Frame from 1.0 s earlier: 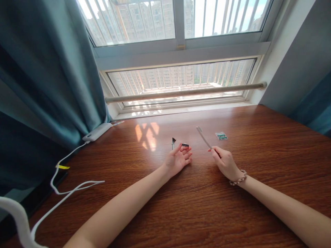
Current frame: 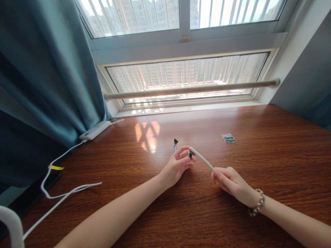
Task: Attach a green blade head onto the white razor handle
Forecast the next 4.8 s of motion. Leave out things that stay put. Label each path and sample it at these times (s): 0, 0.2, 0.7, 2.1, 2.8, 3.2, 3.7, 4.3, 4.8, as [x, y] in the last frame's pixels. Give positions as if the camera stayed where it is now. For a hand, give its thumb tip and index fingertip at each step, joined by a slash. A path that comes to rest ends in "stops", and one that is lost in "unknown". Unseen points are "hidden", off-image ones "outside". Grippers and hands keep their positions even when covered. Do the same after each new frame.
right hand: [215, 173]/[217, 187] [215, 172]/[217, 183] [214, 171]/[219, 180] [215, 170]/[219, 175] [215, 169]/[219, 174] [216, 166]/[220, 171] [216, 167]/[220, 172] [215, 169]/[219, 174] [215, 171]/[218, 176]

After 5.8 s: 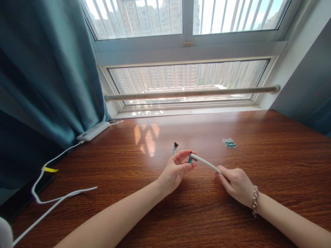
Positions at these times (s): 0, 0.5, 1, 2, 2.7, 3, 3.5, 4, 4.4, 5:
left hand: [193, 166]/[191, 152] [194, 168]/[193, 153] [193, 167]/[193, 154] [194, 164]/[196, 157] [192, 163]/[194, 155] [193, 164]/[194, 156] [193, 163]/[191, 151] [195, 169]/[193, 150] [194, 165]/[196, 157] [188, 157]/[193, 159]

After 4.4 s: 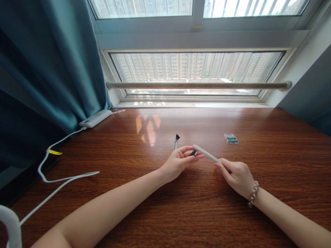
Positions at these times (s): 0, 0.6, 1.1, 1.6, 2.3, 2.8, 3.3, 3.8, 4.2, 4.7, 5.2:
left hand: [196, 157]/[197, 149] [189, 149]/[195, 151] [193, 154]/[200, 161] [193, 154]/[200, 160] [191, 151]/[196, 153] [190, 151]/[192, 145] [194, 156]/[195, 146] [194, 157]/[194, 144] [195, 158]/[195, 141] [195, 156]/[195, 143] [194, 155]/[195, 147]
right hand: [217, 166]/[222, 172] [217, 169]/[215, 168] [217, 167]/[216, 168] [219, 163]/[223, 169] [216, 165]/[220, 170] [217, 168]/[216, 169] [217, 167]/[216, 168] [217, 166]/[221, 172] [217, 167]/[218, 170] stops

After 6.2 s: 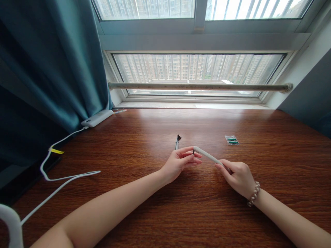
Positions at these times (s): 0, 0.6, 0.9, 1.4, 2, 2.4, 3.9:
left hand: [195, 156]/[197, 148] [194, 154]/[196, 147] [194, 156]/[193, 145] [195, 158]/[191, 144] [194, 156]/[191, 147] [195, 158]/[194, 145] [192, 154]/[191, 143]

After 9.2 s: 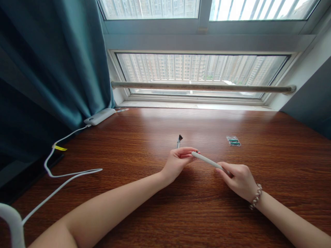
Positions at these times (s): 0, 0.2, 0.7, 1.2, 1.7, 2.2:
white long-handled cleaning brush: [210, 162] [210, 163] [211, 162] [212, 158] [214, 151] [228, 145]
right hand: [217, 171]/[216, 170] [218, 171]/[216, 170] [218, 170]/[219, 172] [219, 169]/[219, 171] [222, 161]/[218, 157] [232, 153]/[228, 146]

